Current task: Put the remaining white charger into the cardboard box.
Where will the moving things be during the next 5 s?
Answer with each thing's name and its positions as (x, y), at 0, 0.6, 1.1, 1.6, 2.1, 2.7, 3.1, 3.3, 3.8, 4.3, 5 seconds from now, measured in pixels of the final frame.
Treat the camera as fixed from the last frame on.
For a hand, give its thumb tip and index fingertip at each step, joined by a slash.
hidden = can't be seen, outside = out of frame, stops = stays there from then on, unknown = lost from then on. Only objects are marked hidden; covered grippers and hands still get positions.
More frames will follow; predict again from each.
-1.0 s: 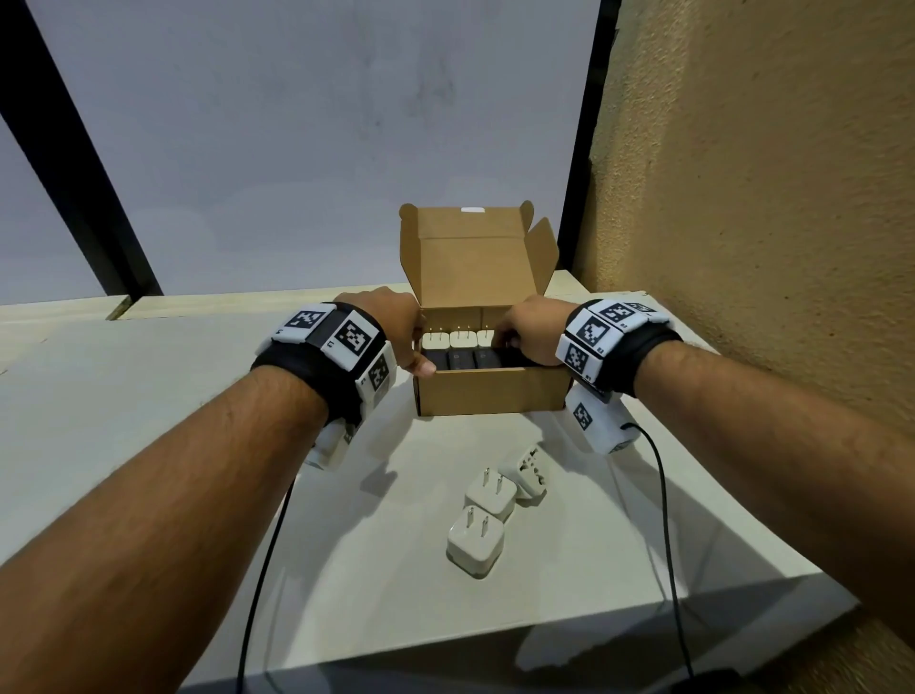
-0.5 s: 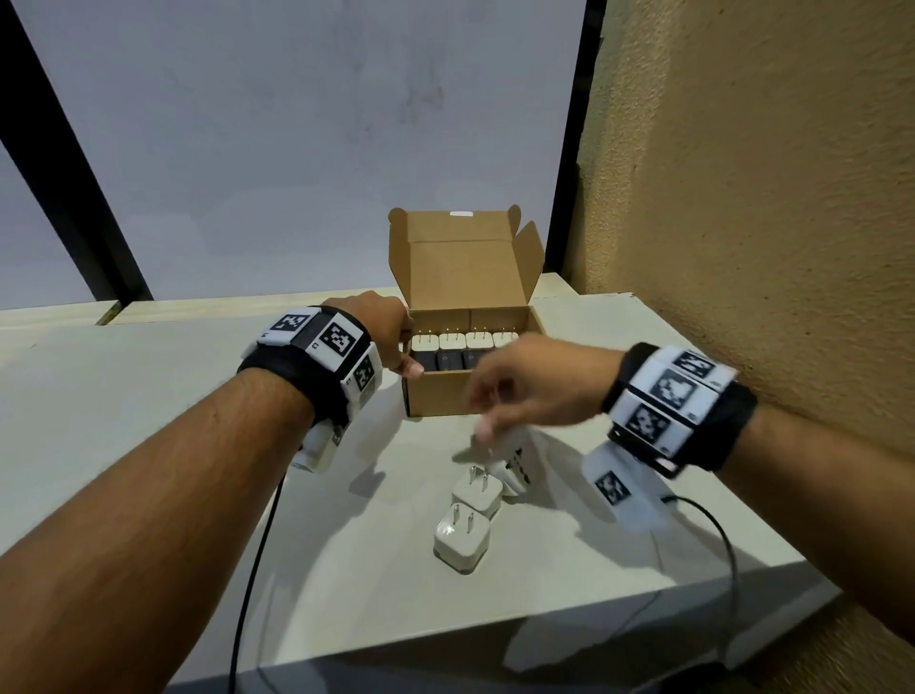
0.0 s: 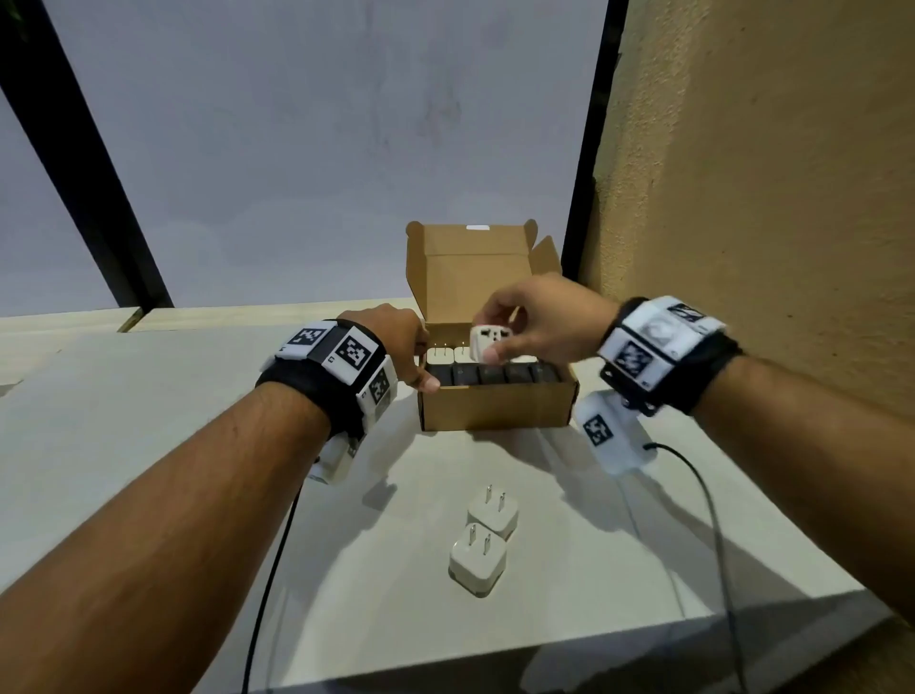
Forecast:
white plug adapter: (489, 343) (441, 347) stops
white plug adapter: (493, 512) (493, 512) (493, 512) (510, 374) (474, 344) stops
white plug adapter: (478, 560) (478, 560) (478, 560) (478, 560) (478, 560) (478, 560) (478, 560) (465, 556) (510, 320) (496, 349) (500, 348)
right hand: (480, 358)/(475, 329) (447, 347)/(440, 337) (511, 464)/(449, 463) (507, 393)/(484, 341) (458, 328)/(480, 327) (484, 338)/(464, 320) (471, 540)/(420, 502) (486, 581)/(422, 549) (496, 339)/(517, 303) (466, 334)/(511, 345) (504, 332)/(514, 321)

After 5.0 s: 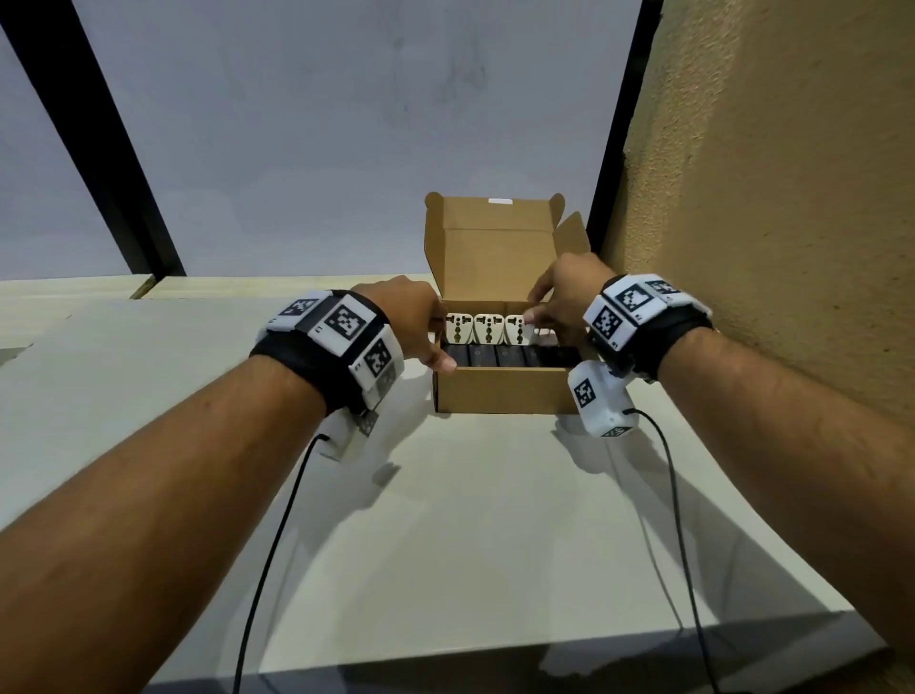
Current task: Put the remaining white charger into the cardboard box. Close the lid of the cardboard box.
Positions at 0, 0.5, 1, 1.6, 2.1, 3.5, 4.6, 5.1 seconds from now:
cardboard box lid: (497, 256) (503, 253) (520, 218) (524, 247) (521, 323) (517, 350) stops
left hand: (459, 369)/(443, 329) (436, 234)/(419, 246) (421, 267)/(428, 248) (432, 253)/(449, 270) (455, 297)/(453, 317) (466, 367)/(442, 345) (456, 412)/(460, 332) (459, 406)/(454, 352)
right hand: (525, 313)/(535, 302) (573, 269)/(591, 255) (617, 213)/(586, 247) (605, 247)/(584, 274) (586, 295)/(575, 314) (585, 362)/(582, 338) (583, 405)/(578, 339) (578, 402)/(598, 372)

